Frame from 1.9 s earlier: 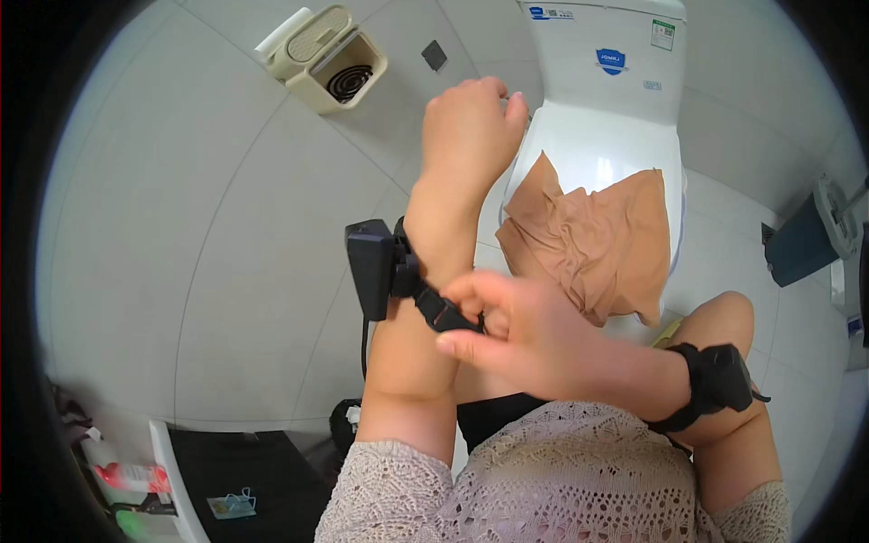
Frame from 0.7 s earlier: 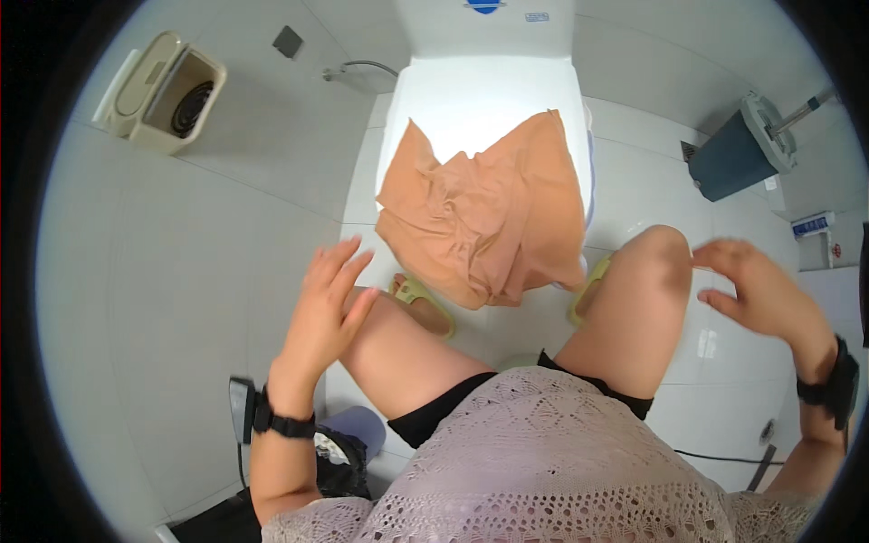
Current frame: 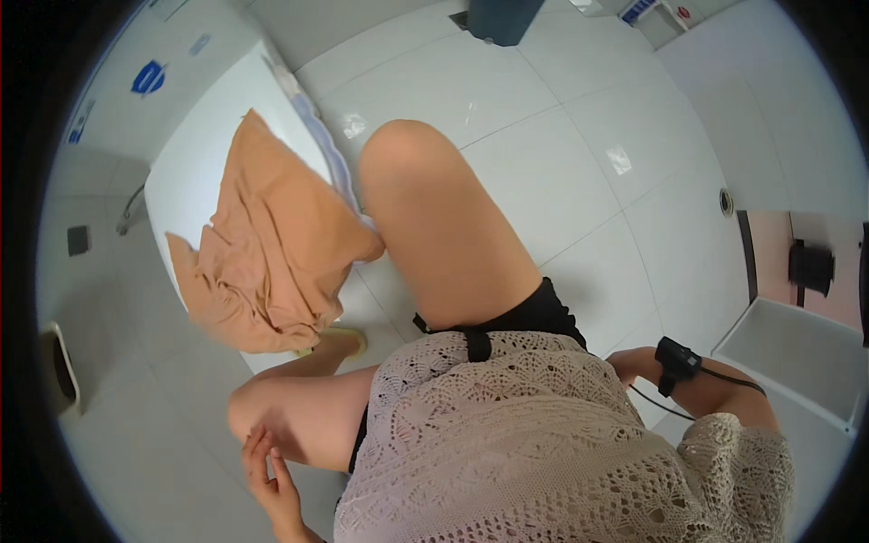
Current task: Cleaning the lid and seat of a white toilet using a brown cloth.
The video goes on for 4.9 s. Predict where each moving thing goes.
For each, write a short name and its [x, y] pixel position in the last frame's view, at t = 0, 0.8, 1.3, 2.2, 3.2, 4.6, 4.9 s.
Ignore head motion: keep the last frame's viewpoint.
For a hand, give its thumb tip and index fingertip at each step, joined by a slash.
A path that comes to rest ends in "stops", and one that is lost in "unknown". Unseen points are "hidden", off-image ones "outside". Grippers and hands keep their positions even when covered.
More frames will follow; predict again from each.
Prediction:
brown cloth: [272, 247] [272, 247] [272, 247] [249, 227] [276, 212] [295, 243] [318, 238]
left hand: [273, 451]/[269, 436] [215, 507]/[202, 488] [185, 300]/[172, 283] [222, 243]/[189, 250] [282, 255]/[250, 238] [272, 275]/[240, 266] [339, 284]/[317, 269]
right hand: [615, 396]/[604, 385] [629, 381]/[628, 376] [192, 110]/[194, 99] [242, 214]/[221, 178] [288, 230]/[255, 199] [310, 204]/[296, 173] [344, 270]/[321, 255]

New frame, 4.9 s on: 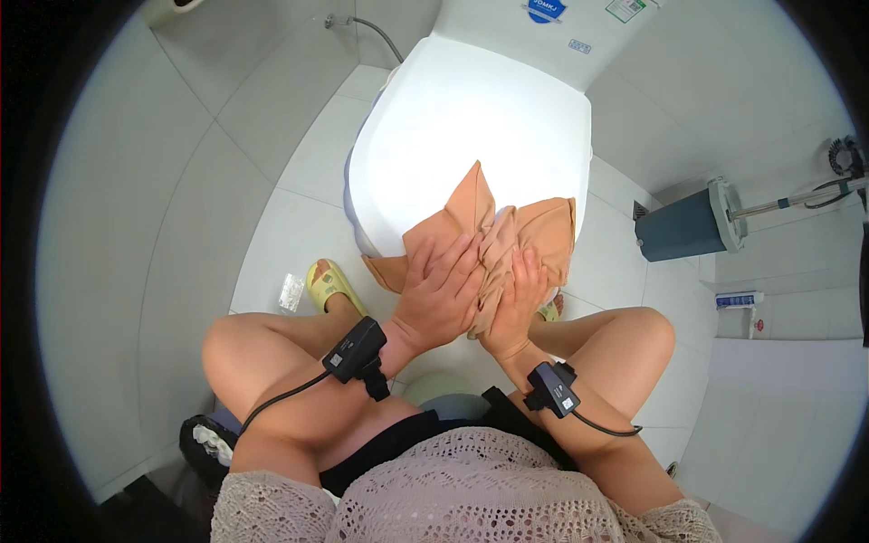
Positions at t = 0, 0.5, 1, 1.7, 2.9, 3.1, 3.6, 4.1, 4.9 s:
brown cloth: [492, 244] [469, 240] [481, 163] [417, 145] [495, 154] [511, 153] [569, 208] [470, 204] [489, 224]
left hand: [472, 297]/[481, 265] [433, 255]/[436, 213] [474, 199]/[460, 151] [468, 227]/[450, 183] [459, 127]/[446, 91] [484, 117]/[465, 82] [535, 200]/[541, 161] [400, 128]/[387, 95] [423, 276]/[422, 226]
right hand: [486, 293]/[499, 261] [497, 241]/[519, 196] [503, 124]/[526, 99] [390, 130]/[383, 115] [502, 206]/[518, 167] [499, 211]/[514, 170] [595, 169]/[588, 178] [467, 251]/[470, 207] [464, 233]/[455, 196]

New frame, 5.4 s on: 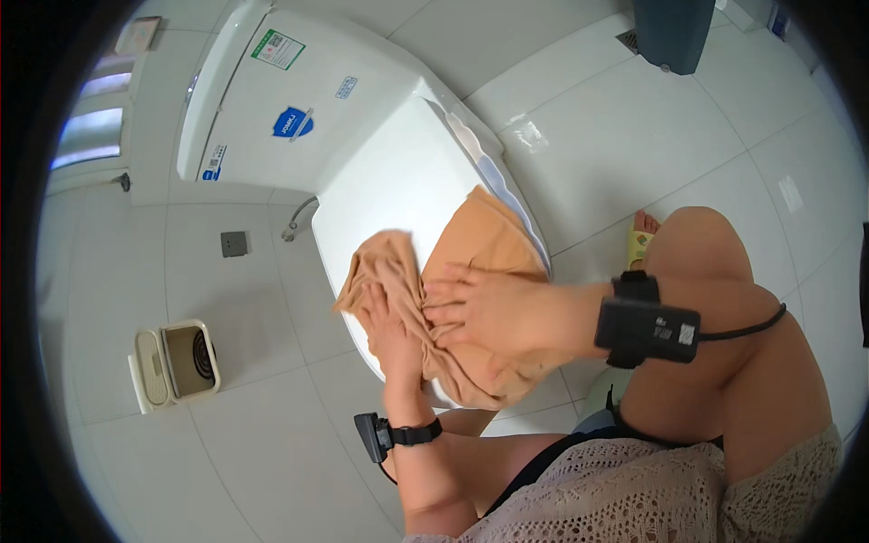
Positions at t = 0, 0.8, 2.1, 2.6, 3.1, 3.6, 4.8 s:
brown cloth: [448, 301] [418, 318] [410, 260] [435, 320] [450, 261] [398, 230] [482, 258]
left hand: [410, 306]/[390, 280] [414, 359]/[388, 337] [421, 341]/[400, 325] [379, 318]/[355, 302] [438, 285]/[416, 251] [423, 309]/[394, 289] [544, 326]/[532, 286]
right hand: [480, 364]/[439, 340] [405, 336]/[396, 324] [390, 256]/[378, 227] [453, 380]/[420, 351] [472, 271]/[447, 242] [386, 221]/[377, 205] [490, 240]/[468, 236]

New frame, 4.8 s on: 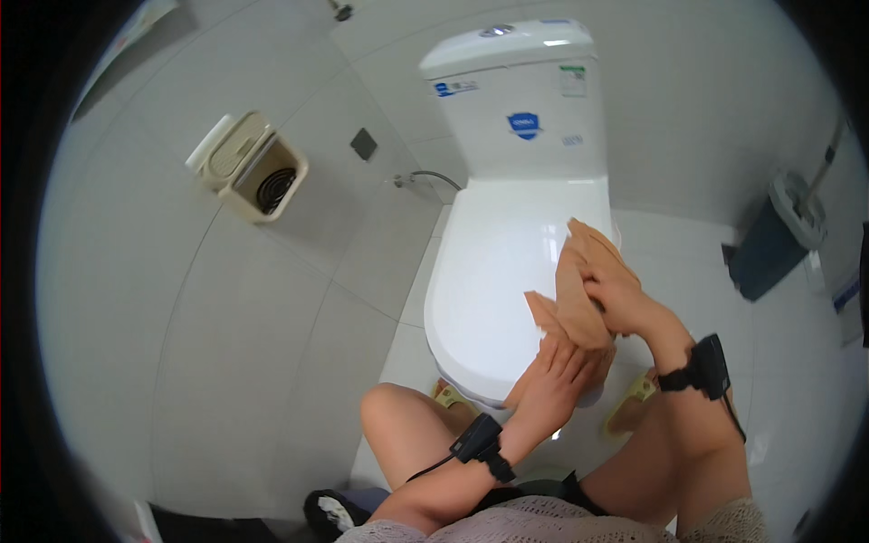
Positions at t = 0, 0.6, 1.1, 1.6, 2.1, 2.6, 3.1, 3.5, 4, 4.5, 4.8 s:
brown cloth: [577, 310] [512, 289] [506, 249] [491, 290] [569, 318] [543, 267] [480, 275] [475, 310] [528, 318] [543, 301] [506, 276]
left hand: [578, 383]/[593, 350] [491, 334]/[477, 305] [488, 285]/[466, 260] [546, 371]/[536, 327] [591, 414]/[608, 371] [538, 330]/[525, 290] [530, 334]/[515, 305] [533, 375]/[527, 351] [513, 314]/[502, 287] [536, 325]/[522, 289] [532, 344]/[511, 306]
right hand: [592, 303]/[579, 290] [534, 324]/[525, 282] [521, 258]/[529, 223] [480, 278]/[475, 270] [565, 301]/[566, 290] [563, 214]/[579, 190] [448, 271]/[450, 240] [472, 321]/[456, 302] [552, 359]/[565, 324] [582, 311]/[595, 270] [518, 243]/[526, 203]

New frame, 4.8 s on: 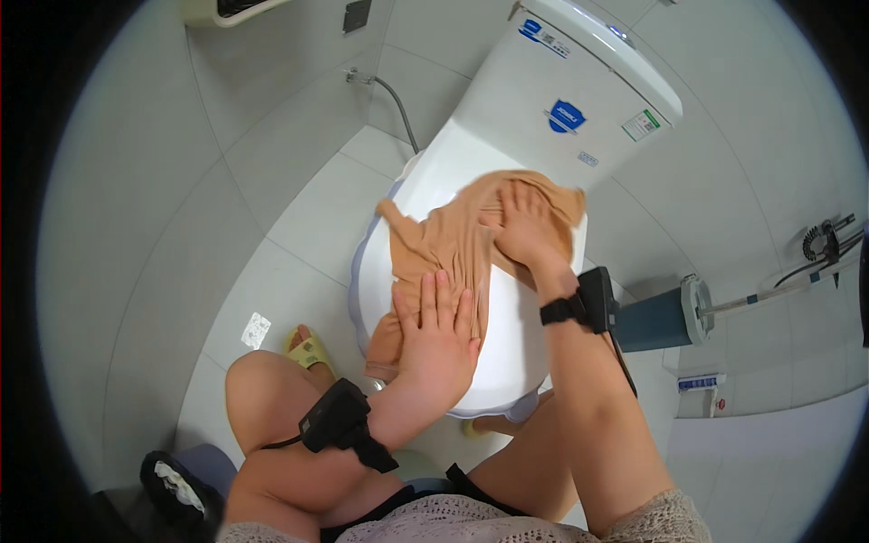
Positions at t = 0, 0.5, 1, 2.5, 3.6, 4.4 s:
brown cloth: [462, 251] [413, 242] [487, 302] [476, 306] [466, 313] [529, 307]
left hand: [476, 342]/[466, 291] [418, 320]/[404, 278] [485, 336]/[493, 310] [466, 363]/[470, 323] [418, 340]/[418, 289] [511, 362]/[516, 320]
right hand: [482, 220]/[507, 184] [402, 265]/[401, 239] [494, 378]/[502, 352] [485, 356]/[493, 328] [440, 398]/[449, 357] [529, 318]/[545, 302]

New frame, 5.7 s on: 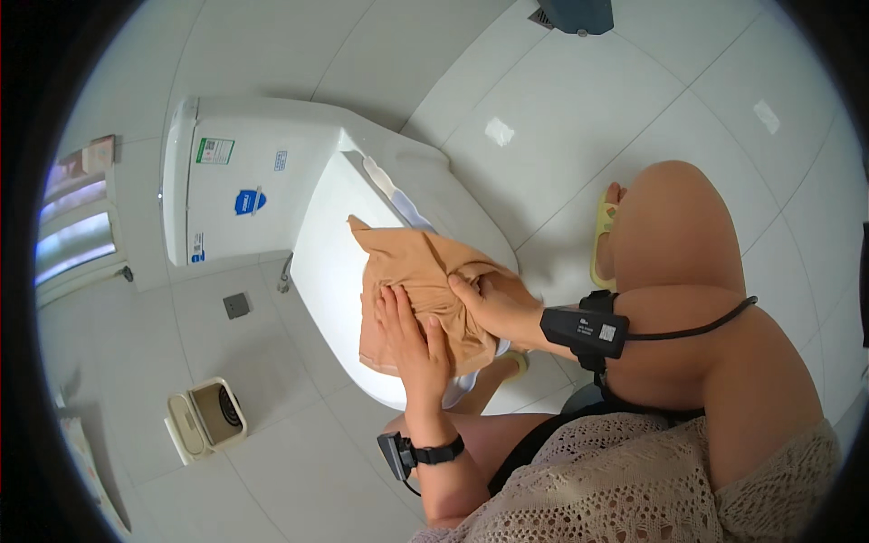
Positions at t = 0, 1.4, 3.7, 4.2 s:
brown cloth: [428, 292] [382, 248] [413, 330] [404, 337]
left hand: [432, 316]/[397, 286] [419, 254]/[384, 220] [451, 356]/[403, 352] [434, 341]/[441, 313]
right hand: [444, 273]/[461, 272] [421, 232]/[423, 224] [401, 321]/[395, 303] [372, 389]/[372, 378]

